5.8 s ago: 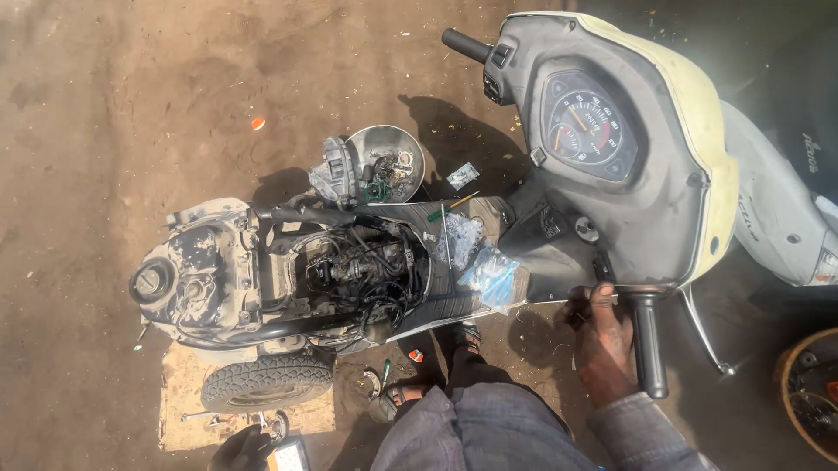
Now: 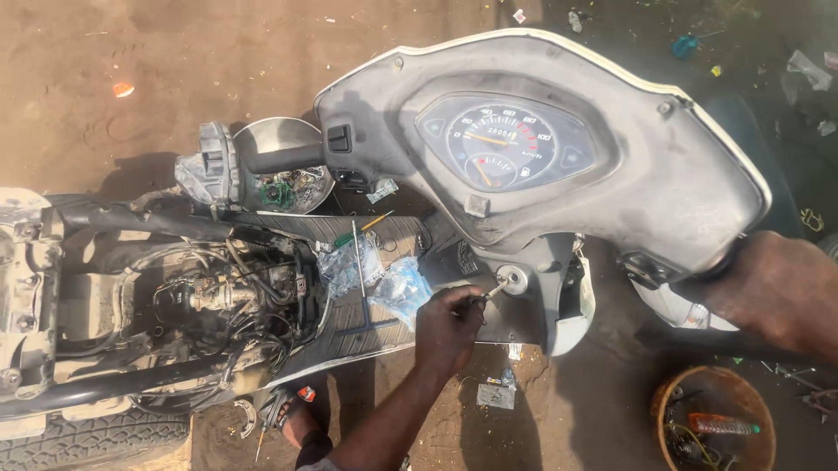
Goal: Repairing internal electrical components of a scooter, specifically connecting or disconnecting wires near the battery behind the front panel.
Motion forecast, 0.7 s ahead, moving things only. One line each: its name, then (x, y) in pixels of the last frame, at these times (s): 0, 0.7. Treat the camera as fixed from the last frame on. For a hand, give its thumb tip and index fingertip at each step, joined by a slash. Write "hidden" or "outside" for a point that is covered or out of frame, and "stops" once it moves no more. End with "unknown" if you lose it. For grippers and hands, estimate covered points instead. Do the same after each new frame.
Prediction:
small ignition key: (494, 292) (528, 300)
left hand: (478, 307)/(478, 295) (532, 310)/(528, 294)

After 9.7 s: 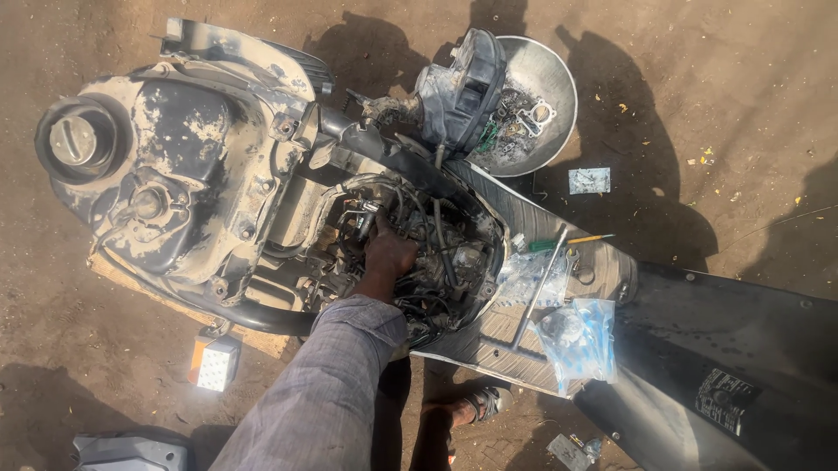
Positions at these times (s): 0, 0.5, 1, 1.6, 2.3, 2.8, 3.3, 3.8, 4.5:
left hand: (413, 245)/(375, 208) (409, 236)/(361, 203) (432, 391)/(427, 363) outside outside outside outside unknown

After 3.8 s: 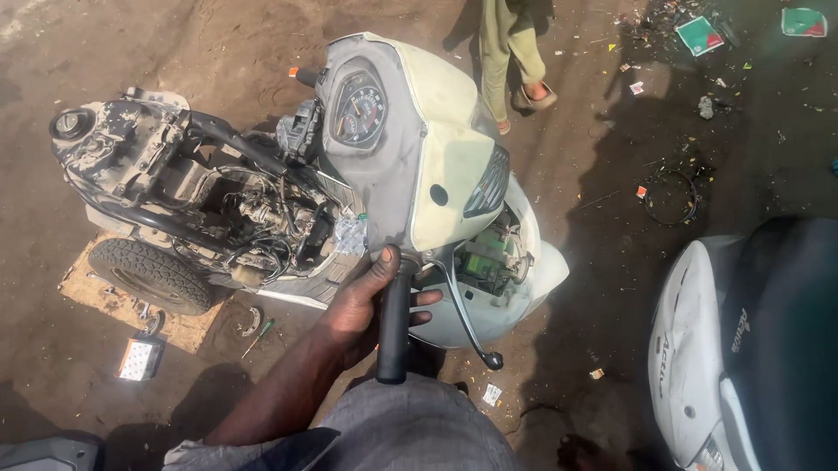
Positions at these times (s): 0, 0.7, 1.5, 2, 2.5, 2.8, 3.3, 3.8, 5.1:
scooter handlebar with speedometer and cream cowl: (406, 144) (443, 129) (407, 192) (397, 193) (400, 176) (435, 133) (421, 130) (421, 141) (430, 148)
left hand: (384, 250)/(413, 253) (460, 249)/(466, 252) (333, 372)/(315, 360) (301, 334)/(296, 340) (484, 324)/(473, 337) (597, 222)/(575, 225) (595, 219)/(571, 220) (611, 223)/(570, 236) outside
right hand: (566, 427)/(561, 426) (572, 249)/(556, 240) (589, 244)/(572, 240) (586, 233)/(572, 230) (603, 180)/(586, 181) (615, 182)/(597, 186) (640, 181)/(622, 185) (628, 178)/(610, 181) (436, 298)/(445, 317)

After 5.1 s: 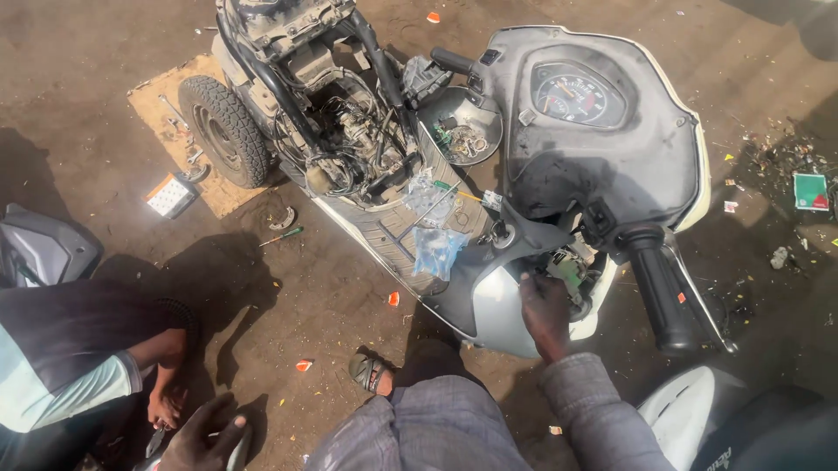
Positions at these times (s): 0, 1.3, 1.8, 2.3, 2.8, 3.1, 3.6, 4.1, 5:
small ignition key: (501, 233) (501, 233) (486, 228) (485, 246) (481, 238) stops
left hand: (244, 419)/(226, 401) (279, 86)/(285, 82) (219, 73)/(223, 74) (243, 68)/(244, 72) (298, 87)/(304, 89) (348, 112)/(360, 118) (345, 176)/(372, 185) (366, 238)/(385, 253) (319, 272)/(332, 285)
right hand: (524, 276)/(522, 298) (489, 242)/(499, 244) (477, 172)/(463, 171) (461, 179)/(445, 183) (391, 224)/(392, 232) (388, 242)/(391, 244) (413, 224)/(411, 229) (404, 237)/(414, 242) (430, 248)/(425, 249)

